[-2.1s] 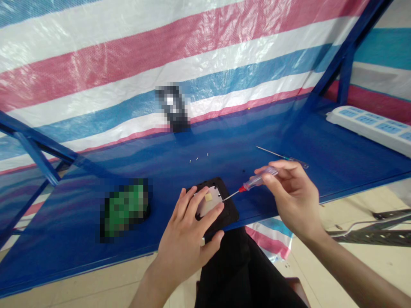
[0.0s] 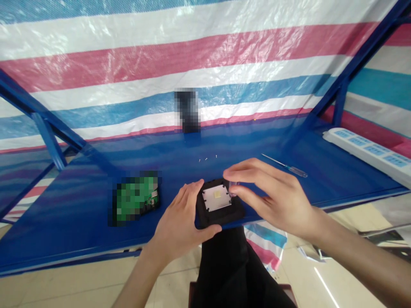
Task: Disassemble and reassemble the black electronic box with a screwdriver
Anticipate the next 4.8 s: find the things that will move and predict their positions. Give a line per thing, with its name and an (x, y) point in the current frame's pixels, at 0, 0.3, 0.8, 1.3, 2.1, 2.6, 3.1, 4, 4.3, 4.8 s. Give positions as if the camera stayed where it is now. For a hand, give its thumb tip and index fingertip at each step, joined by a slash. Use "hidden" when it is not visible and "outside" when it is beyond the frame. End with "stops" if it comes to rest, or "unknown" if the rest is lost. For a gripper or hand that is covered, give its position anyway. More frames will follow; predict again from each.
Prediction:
right hand: (232, 190)/(225, 182) (234, 188)/(233, 178) (241, 183)/(230, 175) (238, 185)/(231, 178) (236, 191)/(233, 182) (240, 187)/(227, 181) (238, 189)/(227, 183) (239, 188)/(227, 184) (234, 186)/(230, 183) (237, 187)/(230, 181)

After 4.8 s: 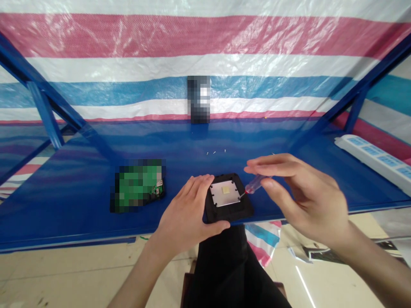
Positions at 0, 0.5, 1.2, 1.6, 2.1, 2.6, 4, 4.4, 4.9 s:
purple-handled screwdriver with red collar: (251, 187) (250, 187) (250, 185) (251, 185) (251, 185) (250, 188) (285, 163) stops
right hand: (259, 184)/(253, 176) (261, 183)/(246, 173) (251, 183)/(250, 163) (258, 179)/(251, 169) (252, 186)/(256, 178) (250, 184)/(250, 180) (310, 150)/(311, 151) stops

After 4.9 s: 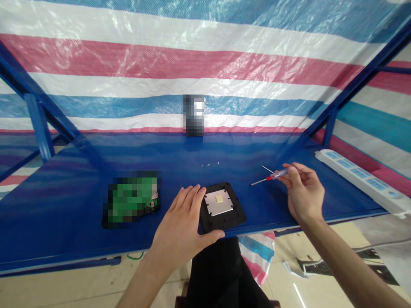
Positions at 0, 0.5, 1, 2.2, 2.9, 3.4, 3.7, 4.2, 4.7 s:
purple-handled screwdriver with red collar: (273, 176) (242, 179) (230, 186) (217, 188) (208, 189) (209, 191) (207, 191) (208, 192) (206, 196)
left hand: (219, 228)/(204, 190) (216, 237)/(206, 196) (219, 240)/(206, 207) (219, 239)/(209, 209) (220, 240)/(208, 210) (221, 240)/(208, 208) (221, 240)/(208, 208) (221, 241)/(208, 205) (221, 239)/(208, 202)
right hand: (291, 165)/(293, 167) (257, 164)/(259, 164) (243, 171)/(246, 166) (225, 183)/(221, 172) (209, 190)/(201, 180) (206, 192)/(206, 184) (209, 189)/(199, 179) (208, 192)/(204, 183) (205, 198)/(209, 193)

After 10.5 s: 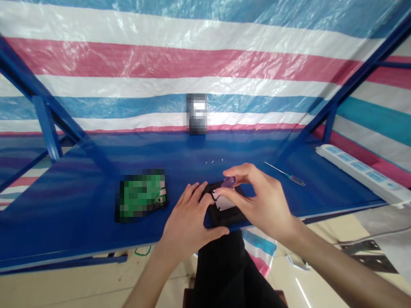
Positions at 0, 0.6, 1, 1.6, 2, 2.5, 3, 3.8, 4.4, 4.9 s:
purple-handled screwdriver with red collar: (227, 184) (289, 172) (296, 173) (295, 175) (290, 174) (282, 175) stops
black box cover with metal plate: (227, 203) (247, 193) (280, 189) (291, 187) stops
green circuit board: (143, 194) (143, 194) (143, 194) (143, 193) (155, 201) (227, 202) (232, 202) (232, 201) (232, 202) (233, 198)
black box base shell: (143, 200) (143, 200) (143, 200) (143, 199) (154, 206) (228, 206) (232, 206) (232, 204) (233, 205) (235, 201)
left hand: (222, 227)/(213, 202) (228, 219)/(225, 201) (255, 213)/(252, 196) (141, 212)/(130, 177) (149, 216)/(141, 179) (228, 223)/(210, 181) (223, 225)/(212, 180) (226, 226)/(218, 181) (230, 231)/(222, 186) (228, 227)/(225, 183)
right hand: (216, 189)/(225, 177) (305, 170)/(315, 171) (311, 171)/(323, 173) (313, 168)/(319, 173) (293, 174)/(300, 177) (292, 174)/(290, 177) (246, 226)/(243, 193) (252, 181)/(247, 193) (253, 187)/(246, 196) (249, 186)/(245, 185)

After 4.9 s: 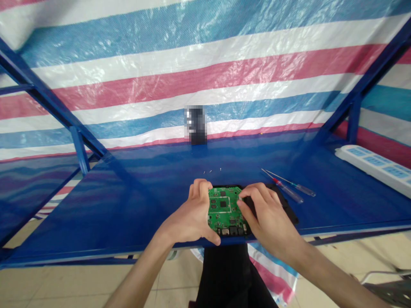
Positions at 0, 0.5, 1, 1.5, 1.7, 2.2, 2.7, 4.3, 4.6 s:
green circuit board: (226, 210) (228, 211) (228, 210) (229, 206) (229, 203) (234, 208) (231, 244) (235, 280) (241, 283)
black box base shell: (227, 214) (229, 215) (229, 215) (228, 214) (225, 213) hidden hidden (233, 204) (233, 204)
left hand: (219, 241)/(216, 195) (222, 241)/(218, 192) (221, 236)/(216, 192) (218, 227)/(212, 184) (218, 226)/(212, 180) (211, 225)/(218, 180) (201, 253)/(214, 205) outside/(199, 217) (216, 294)/(200, 228)
right hand: (241, 198)/(239, 197) (232, 193)/(227, 185) (231, 189)/(229, 185) (242, 186)/(236, 181) (243, 183)/(239, 179) (249, 182)/(245, 175) (263, 241)/(251, 195) outside/(228, 210) (253, 287)/(231, 218)

